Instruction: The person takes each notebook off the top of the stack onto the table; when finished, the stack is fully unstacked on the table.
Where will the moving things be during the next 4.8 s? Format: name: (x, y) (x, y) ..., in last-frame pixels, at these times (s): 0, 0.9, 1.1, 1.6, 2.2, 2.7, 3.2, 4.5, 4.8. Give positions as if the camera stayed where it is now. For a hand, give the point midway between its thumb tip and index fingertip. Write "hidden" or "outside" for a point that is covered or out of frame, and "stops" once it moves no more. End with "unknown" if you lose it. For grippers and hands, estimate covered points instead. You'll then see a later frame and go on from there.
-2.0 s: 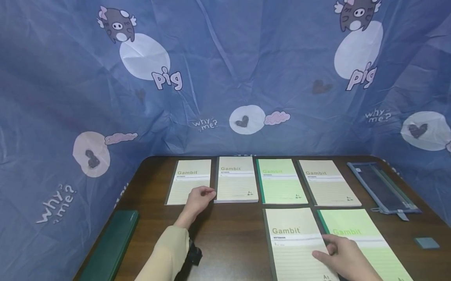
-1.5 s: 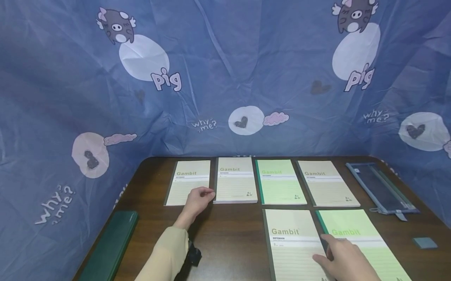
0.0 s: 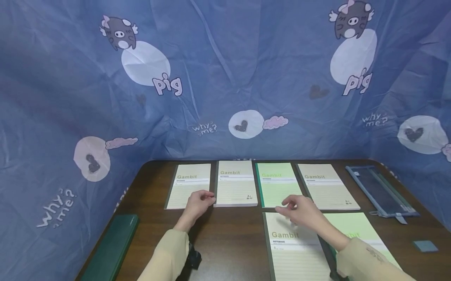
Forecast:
beige notebook with grey spine: (235, 182) (235, 182) (235, 182) (235, 182) (236, 182) (237, 183) (238, 196) (236, 245) (236, 248)
right hand: (274, 203) (249, 185) (247, 186) (245, 190) (247, 189) (249, 188) (251, 199) (250, 248) (253, 245)

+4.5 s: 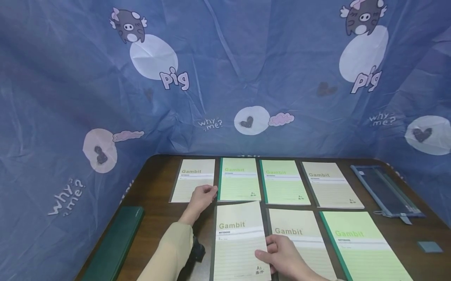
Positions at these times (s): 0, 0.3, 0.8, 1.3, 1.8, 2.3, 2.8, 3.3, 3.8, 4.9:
left hand: (215, 186) (215, 186) (215, 186) (215, 187) (216, 187) (216, 188) (216, 188) (218, 189) (219, 191) (224, 190)
right hand: (254, 244) (256, 240) (255, 244) (256, 244) (258, 239) (260, 216) (258, 195) (259, 186) (256, 190) (255, 189)

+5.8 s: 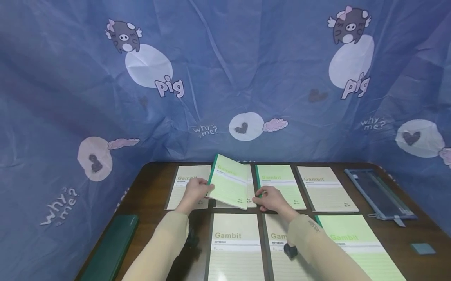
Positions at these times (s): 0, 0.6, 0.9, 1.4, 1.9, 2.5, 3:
light green notebook with green spine: (229, 181) (201, 186) (188, 202) (179, 231) (175, 248) (175, 251) hidden
left hand: (209, 183) (180, 192) (167, 208) (156, 238) (150, 262) (149, 263) unknown

